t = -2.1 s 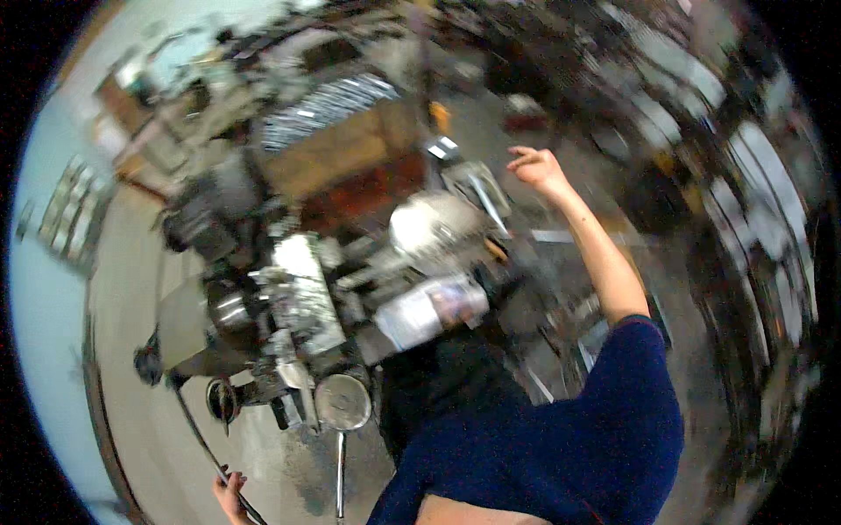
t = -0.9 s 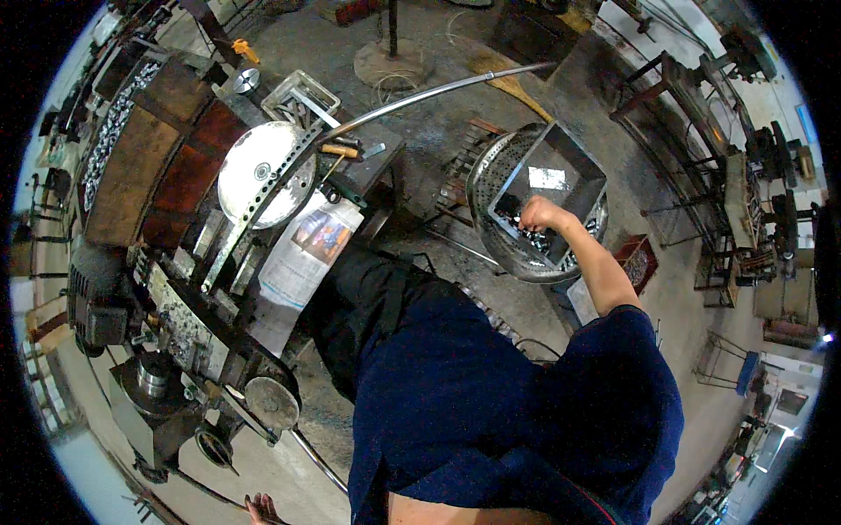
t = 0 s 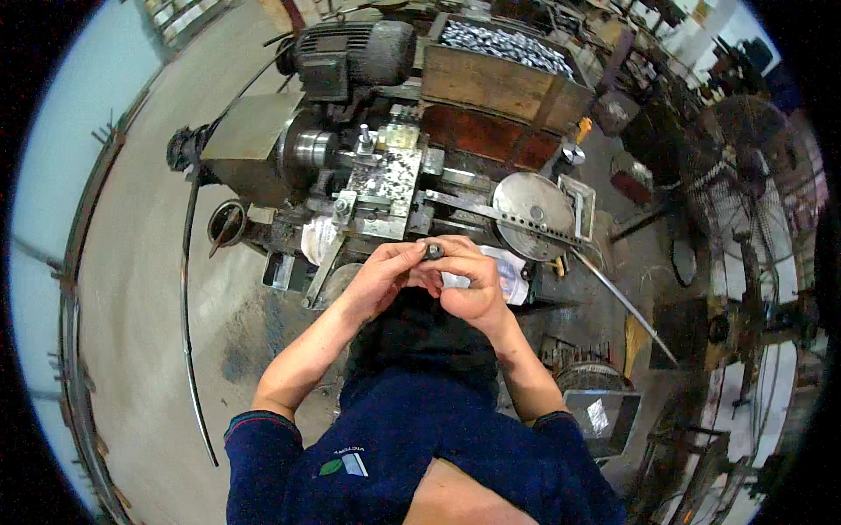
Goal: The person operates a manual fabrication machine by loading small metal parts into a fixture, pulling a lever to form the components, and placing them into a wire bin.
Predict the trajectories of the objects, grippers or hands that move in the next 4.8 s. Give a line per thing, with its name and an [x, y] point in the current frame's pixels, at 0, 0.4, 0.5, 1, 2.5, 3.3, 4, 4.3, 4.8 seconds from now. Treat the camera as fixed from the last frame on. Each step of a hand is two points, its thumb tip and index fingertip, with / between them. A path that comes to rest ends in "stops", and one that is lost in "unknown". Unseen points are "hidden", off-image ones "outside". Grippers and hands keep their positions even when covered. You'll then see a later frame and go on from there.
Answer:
small metal part: [434, 251] [400, 245] [377, 236] hidden [345, 152] stops
long dark clamping lever: [185, 315] [185, 315] [185, 315] [180, 308] [169, 278] stops
shiny steel feed lever: [631, 307] [631, 307] [631, 307] hidden [631, 302] [560, 362] [635, 299] stops
left hand: [419, 241]/[435, 266] [391, 252]/[386, 258] [364, 249]/[365, 245] [191, 315]/[181, 307] [262, 275]/[262, 266] [257, 312]/[255, 305] [266, 267]/[260, 259] [273, 271]/[261, 267] [275, 271]/[264, 268]
right hand: [445, 292]/[429, 265] [412, 287]/[396, 262] [394, 274]/[376, 250] [351, 167]/[354, 157] [615, 289]/[620, 272] [551, 397]/[560, 390] [629, 291]/[635, 277] [542, 279]/[538, 241] [432, 404]/[449, 384]

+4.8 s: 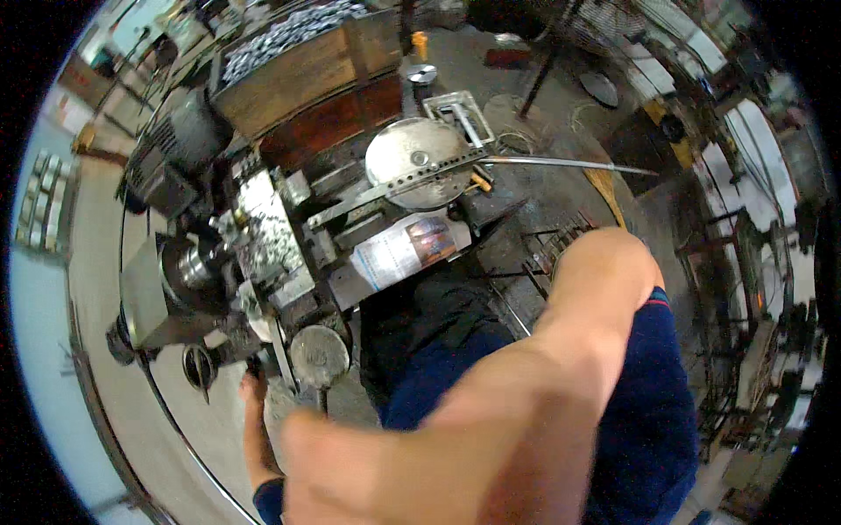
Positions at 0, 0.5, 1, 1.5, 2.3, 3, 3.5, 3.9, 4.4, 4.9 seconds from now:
small metal part: [218, 252] [218, 252] [218, 252] [213, 250] [241, 114] outside hidden hidden hidden hidden
long dark clamping lever: [184, 440] [184, 440] [183, 472] [185, 472] [202, 473] [184, 461] [202, 427] stops
left hand: [261, 367]/[251, 371] [256, 382]/[250, 382] [197, 464]/[191, 467] [212, 467]/[220, 474] [239, 458]/[237, 466] [228, 444]/[227, 443] [207, 444]/[204, 437] [199, 437]/[202, 429] [225, 449]/[223, 440] [204, 325]/[209, 308]
right hand: outside/[356, 521] [393, 420]/[333, 422] [233, 252]/[216, 246] [238, 253]/[233, 248] [226, 270]/[217, 261] [313, 45]/[301, 21] [550, 192]/[543, 176] [588, 325]/[590, 322] [585, 326]/[586, 322] [505, 263]/[482, 241]

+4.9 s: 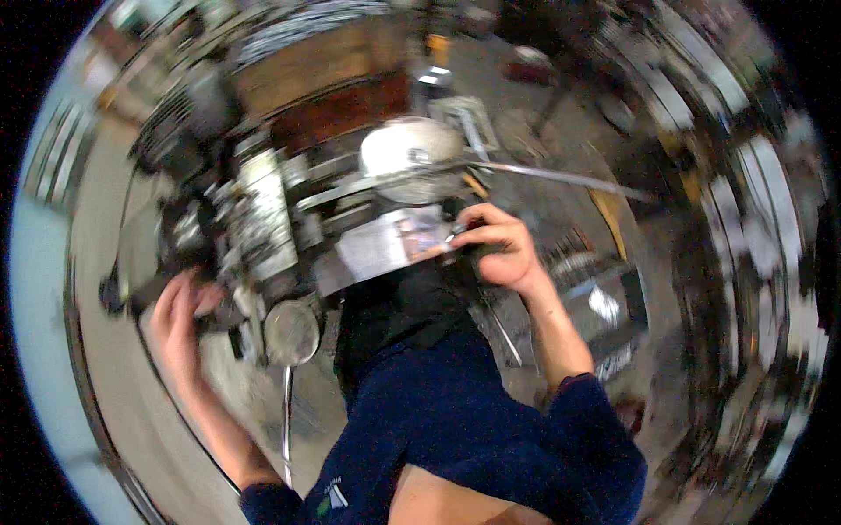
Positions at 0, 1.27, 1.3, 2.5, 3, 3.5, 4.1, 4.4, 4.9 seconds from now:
small metal part: [456, 235] hidden hidden [210, 202] [210, 210] [210, 221] stops
long dark clamping lever: [171, 400] [190, 429] [191, 431] [161, 426] [161, 429] stops
shiny steel feed lever: [565, 177] [565, 177] [565, 177] [565, 177] [565, 177] [565, 177] [565, 181] [565, 205] [517, 268]
left hand: [186, 286]/[194, 272] [196, 423]/[182, 417] [202, 423]/[186, 418] [166, 436]/[165, 438] [167, 436]/[167, 436] [176, 393]/[169, 392] [231, 358]/[224, 354] [241, 394]/[235, 391] [247, 383]/[243, 378]
right hand: [478, 264]/[458, 240] [230, 214]/[225, 204] [229, 211]/[225, 202] [218, 201]/[214, 197] [224, 197]/[211, 200] [398, 174]/[374, 160] [562, 187]/[560, 159] [576, 215]/[580, 209] [529, 305]/[537, 290]

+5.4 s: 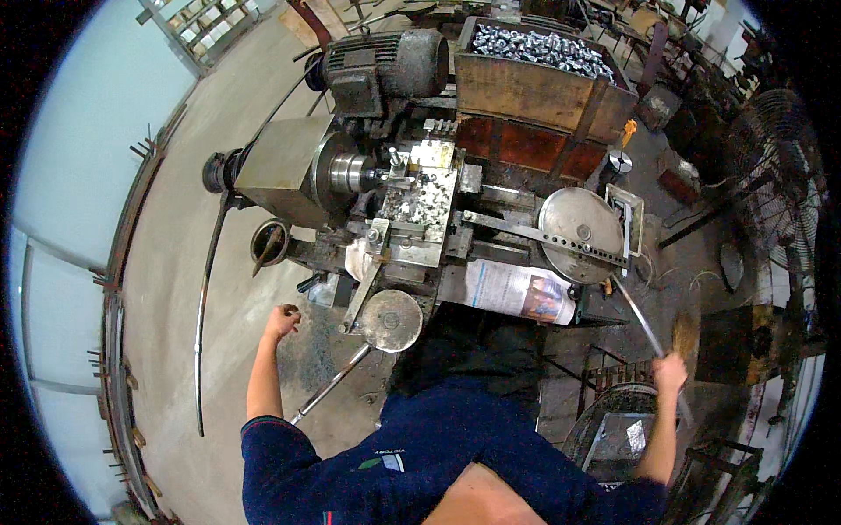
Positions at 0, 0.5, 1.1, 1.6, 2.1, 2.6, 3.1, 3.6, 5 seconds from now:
small metal part: [377, 175] [377, 175] [377, 175] [377, 175] [377, 175] [379, 196] [381, 225] [385, 263] [449, 288]
long dark clamping lever: [202, 304] [202, 304] [202, 304] [202, 304] [202, 304] [212, 308] [229, 315] [221, 331] [221, 331]
shiny steel feed lever: [654, 345] [634, 360] [644, 352] [671, 330] stops
left hand: [299, 316]/[298, 311] [298, 320]/[297, 314] [300, 305]/[300, 299] [318, 285]/[306, 288] [319, 294]/[309, 285] [212, 317]/[210, 329] [244, 332]/[231, 336] [386, 267]/[379, 234] [442, 270]/[462, 266]
right hand: [659, 361]/[667, 361] [633, 387]/[644, 387] [647, 376]/[658, 374] [623, 360]/[640, 337] [574, 273]/[575, 244] [383, 198]/[381, 189] [381, 193]/[382, 188] [413, 313]/[400, 283] [458, 332]/[444, 304]

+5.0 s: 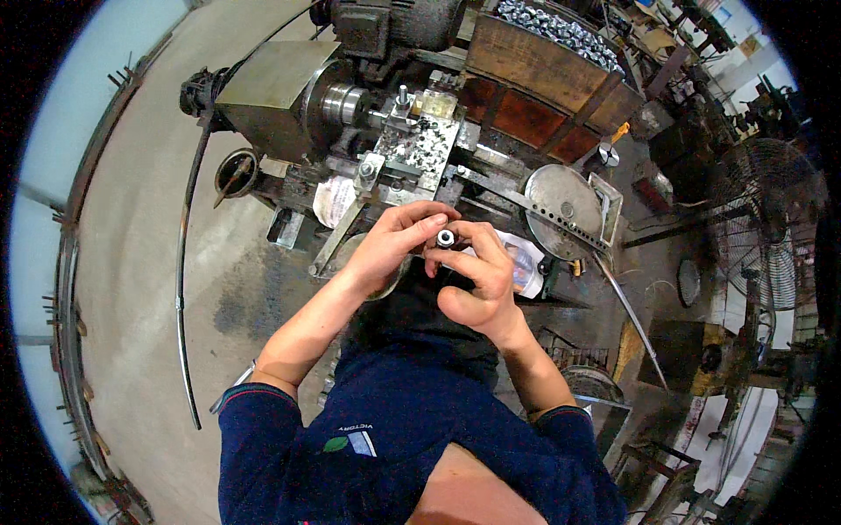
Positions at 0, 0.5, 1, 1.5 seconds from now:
small metal part: [445, 238] [486, 214] [607, 44] hidden
long dark clamping lever: [180, 269] [180, 269] [180, 269] [181, 217]
left hand: [440, 218]/[457, 218] [347, 206]/[351, 185] [180, 231]/[171, 217] [198, 234]/[198, 226]
right hand: [449, 286]/[439, 253] [491, 256]/[479, 227] [606, 70]/[611, 46] [629, 249]/[630, 233]

